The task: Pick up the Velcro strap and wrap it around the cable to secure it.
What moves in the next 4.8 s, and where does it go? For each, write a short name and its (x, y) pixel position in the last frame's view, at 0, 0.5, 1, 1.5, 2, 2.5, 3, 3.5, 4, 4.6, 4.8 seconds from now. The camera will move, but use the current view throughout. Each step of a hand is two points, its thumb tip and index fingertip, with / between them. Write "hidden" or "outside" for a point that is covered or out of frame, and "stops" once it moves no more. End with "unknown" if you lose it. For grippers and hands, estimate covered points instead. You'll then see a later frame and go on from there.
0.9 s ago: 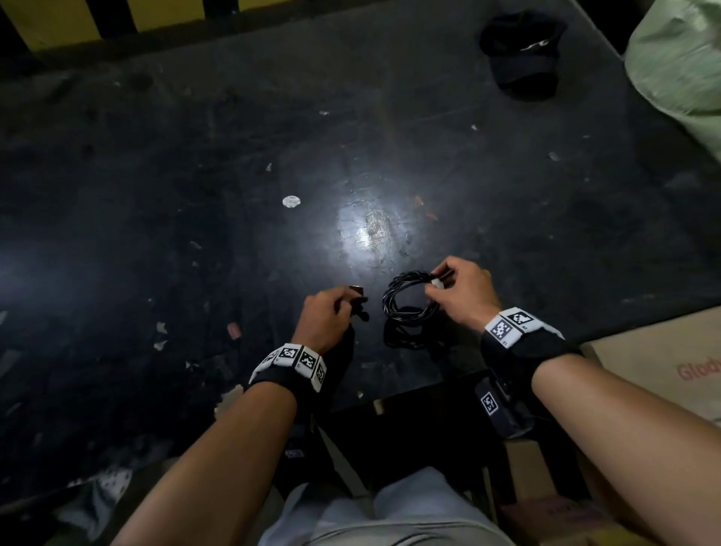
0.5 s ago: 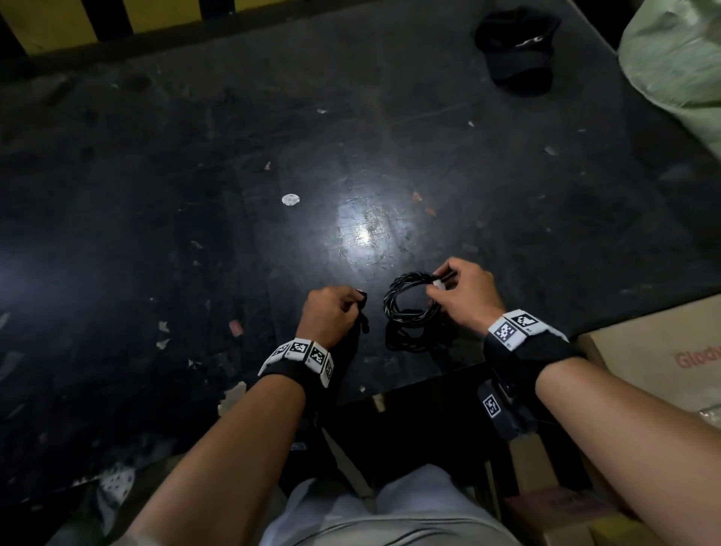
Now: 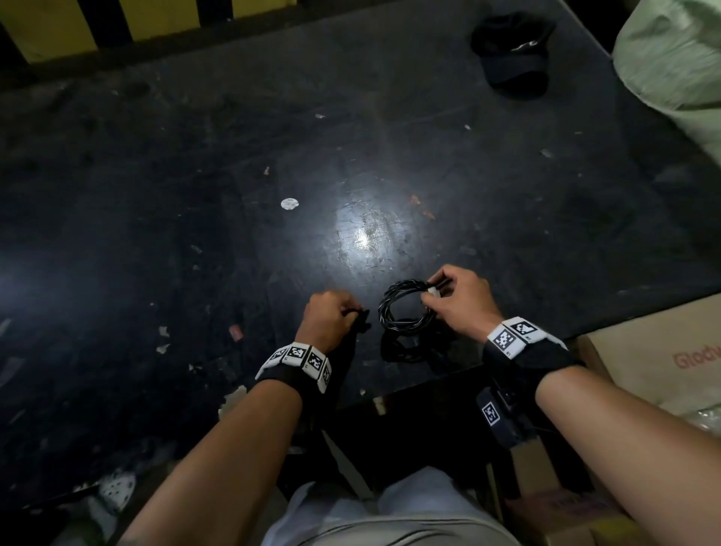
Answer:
coiled black braided cable: (407, 306) (370, 289) (367, 293) (360, 296) (353, 298) (352, 300) (351, 300) (345, 302) (334, 302) (335, 307) (334, 309)
black Velcro strap: (359, 317) (349, 295) (344, 299) (333, 305) (331, 305) (333, 308) (335, 306) (325, 306) (317, 304) stops
left hand: (356, 317)/(360, 310) (352, 305)/(344, 294) (335, 304)/(334, 302) (333, 308)/(331, 307) (322, 309)/(316, 309) (318, 309)/(325, 309) (325, 311)/(318, 309) (320, 315)/(322, 300) (313, 306)/(305, 301) (319, 303)/(313, 307) (304, 310)/(307, 307)
right hand: (422, 296)/(428, 291) (388, 279)/(394, 272) (384, 284)/(391, 277) (377, 284)/(382, 277) (366, 288)/(370, 280) (366, 287)/(370, 282) (368, 287)/(373, 283) (357, 294)/(362, 276) (347, 303)/(334, 292) (347, 306)/(321, 293) (346, 306)/(323, 293)

